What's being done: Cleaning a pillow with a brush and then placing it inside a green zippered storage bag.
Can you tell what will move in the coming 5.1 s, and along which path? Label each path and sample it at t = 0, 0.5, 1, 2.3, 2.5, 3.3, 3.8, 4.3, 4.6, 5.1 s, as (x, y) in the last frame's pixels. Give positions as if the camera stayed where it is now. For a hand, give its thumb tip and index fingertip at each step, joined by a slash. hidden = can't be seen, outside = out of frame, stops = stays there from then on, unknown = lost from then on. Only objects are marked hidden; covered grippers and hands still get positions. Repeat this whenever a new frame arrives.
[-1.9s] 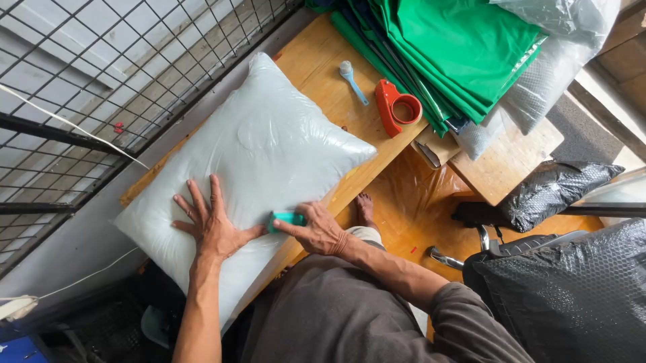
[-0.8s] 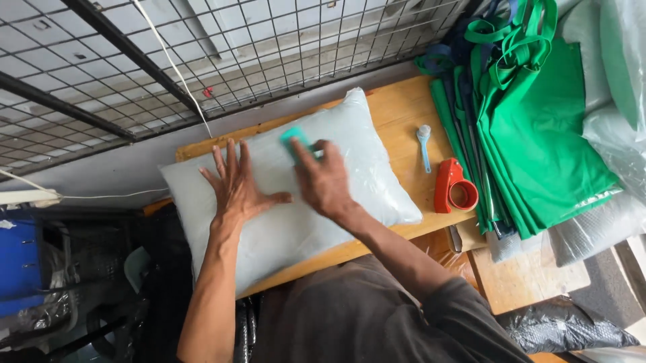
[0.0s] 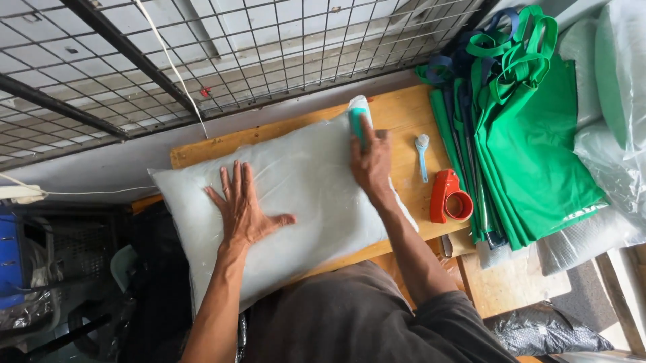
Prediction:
teal scrub brush: (358, 125) (349, 118) (309, 116) (354, 121) (375, 105) (353, 127) (391, 182) (423, 271) (383, 229) (327, 216)
white plastic-wrapped pillow: (281, 205) (281, 205) (281, 205) (281, 205) (281, 205) (281, 205) (281, 205) (281, 205) (288, 217) (290, 208)
left hand: (299, 223)/(247, 166) (299, 226)/(244, 172) (290, 212)/(256, 172) (295, 222)/(257, 184) (293, 225)/(256, 185) (292, 224)/(257, 184) (289, 220)/(254, 182) (288, 221)/(247, 177) (216, 234)/(168, 231) (243, 228)/(213, 220)
right hand: (354, 142)/(362, 116) (351, 132)/(352, 111) (311, 133)/(310, 110) (355, 127)/(356, 124) (380, 119)/(375, 109) (362, 143)/(353, 121) (393, 197)/(385, 176) (421, 286)/(412, 258) (383, 240)/(389, 219) (321, 232)/(336, 203)

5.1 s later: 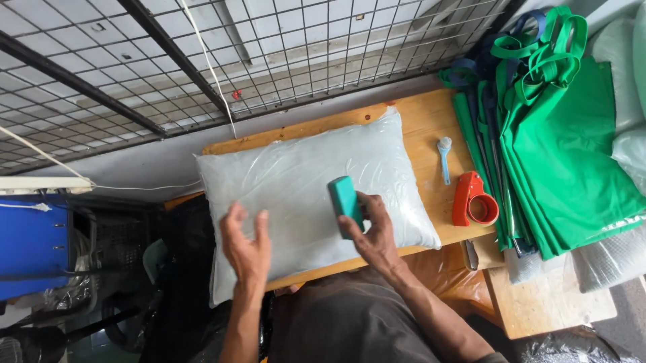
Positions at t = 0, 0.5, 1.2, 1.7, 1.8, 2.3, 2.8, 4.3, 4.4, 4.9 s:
teal scrub brush: (345, 205) (315, 195) (209, 224) (327, 208) (344, 211) (216, 234) (344, 228) (239, 265) (206, 275) (345, 263)
left hand: (265, 213)/(238, 203) (328, 199)/(299, 177) (213, 224)/(200, 221) (335, 218)/(319, 196) (353, 220)/(343, 197) (219, 235)/(210, 232) (354, 237)/(344, 217) (248, 265)/(225, 256) (215, 272)/(187, 271) (348, 272)/(349, 255)
right hand: (339, 219)/(354, 193) (345, 188)/(333, 181) (343, 176)/(336, 169) (345, 171)/(337, 166) stops

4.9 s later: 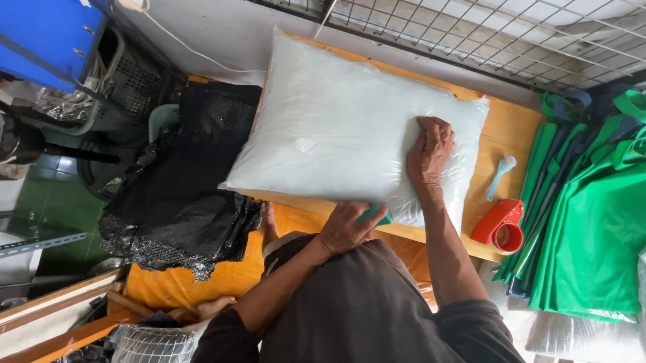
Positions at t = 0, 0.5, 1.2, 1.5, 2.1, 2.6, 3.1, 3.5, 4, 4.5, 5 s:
teal scrub brush: (376, 216) (219, 164) (228, 127) (347, 123) (283, 74) (395, 83) (272, 65) (351, 58) (316, 53) (362, 49) (303, 49)
left hand: (372, 226)/(385, 210) (230, 168)/(201, 151) (232, 132)/(217, 116) (349, 137)/(344, 101) (288, 87)/(272, 65) (391, 99)/(391, 66) (278, 73)/(267, 58) (349, 70)/(345, 39) (317, 67)/(311, 40) (363, 60)/(355, 37) (306, 58)/(296, 41)
right hand: (425, 131)/(417, 121) (425, 132)/(417, 123) (423, 132)/(415, 123) (427, 134)/(418, 123) (441, 142)/(434, 125) (445, 145)/(446, 124) (445, 145)/(446, 126) (449, 146)/(453, 126) stops

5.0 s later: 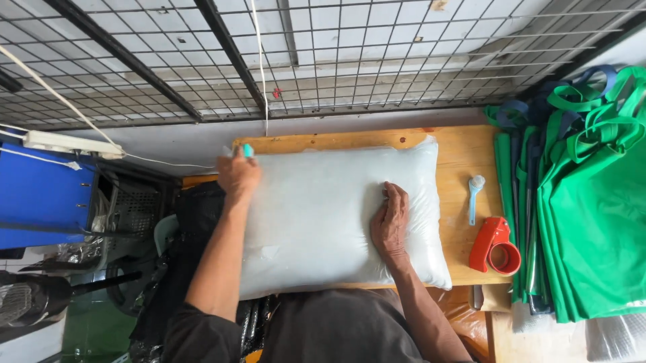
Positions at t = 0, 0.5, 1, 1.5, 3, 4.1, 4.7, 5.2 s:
teal scrub brush: (246, 152) (344, 135) (342, 131) (339, 127) (213, 303) (218, 213) (265, 302) (204, 292)
white plastic-wrapped pillow: (335, 220) (335, 220) (335, 220) (335, 220) (335, 220) (312, 209) (317, 210) (318, 206)
left hand: (251, 159)/(239, 147) (345, 144)/(337, 130) (239, 159)/(236, 157) (338, 134)/(336, 126) (218, 315)/(213, 293) (226, 298)/(224, 301) (225, 301)/(225, 304) (218, 292)/(222, 284)
right hand: (391, 204)/(386, 183) (390, 201)/(378, 184) (389, 206)/(377, 188) (389, 202)/(378, 185) (319, 211)/(310, 194) (231, 223)/(234, 216) (275, 290)/(269, 293) (220, 290)/(203, 286)

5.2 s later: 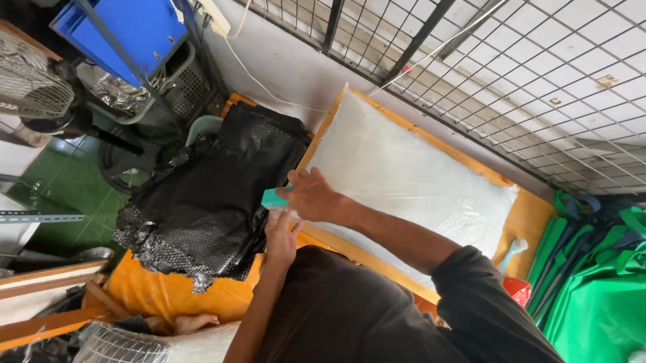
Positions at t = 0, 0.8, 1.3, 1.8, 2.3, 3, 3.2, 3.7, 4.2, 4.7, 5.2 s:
teal scrub brush: (276, 198) (366, 118) (280, 214) (408, 287) (353, 251) (404, 214) (467, 249) (444, 161) (362, 115) (541, 204) (478, 268)
white plastic-wrapped pillow: (404, 187) (403, 199) (408, 203) (395, 204) (417, 206) stops
left hand: (289, 205)/(284, 200) (295, 199)/(289, 207) (281, 196)/(283, 200) (278, 197)/(278, 201) (406, 228)/(421, 191) (407, 222)/(432, 173) (421, 230)/(429, 176) (409, 221)/(418, 178) (405, 220)/(412, 178) (405, 219)/(410, 175) (409, 216)/(415, 174)
right hand: (292, 204)/(277, 192) (376, 136)/(374, 121) (297, 212)/(293, 204) (431, 302)/(421, 286) (365, 265)/(385, 255) (418, 238)/(436, 217) (467, 262)/(492, 250) (442, 165)/(458, 156) (370, 118)/(374, 117) (554, 205)/(548, 206) (491, 277)/(478, 284)

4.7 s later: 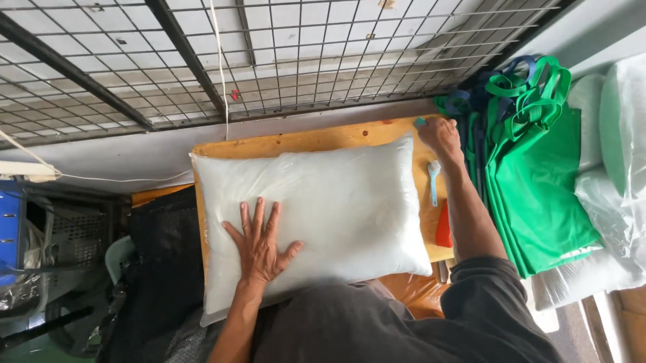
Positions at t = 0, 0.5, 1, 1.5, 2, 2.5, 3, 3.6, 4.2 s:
teal scrub brush: (421, 124) (416, 209) (451, 274) (457, 171) (452, 165) stops
green zippered storage bag: (545, 192) (545, 192) (545, 192) (545, 192) (545, 192) (555, 189) (633, 189) (511, 254) (332, 205)
left hand: (301, 245)/(277, 204) (302, 240)/(280, 202) (303, 241)/(280, 203) (308, 241)/(282, 203) (315, 235)/(287, 199) (355, 226)/(314, 198) (395, 222)/(376, 198) (442, 213)/(416, 205) (280, 260)/(274, 249)
right hand: (423, 126)/(422, 126) (423, 216)/(419, 227) (463, 280)/(463, 263) (479, 171)/(471, 176) (475, 161)/(481, 179) (501, 151)/(514, 155) outside (527, 335)/(494, 306) (375, 303)/(361, 293)

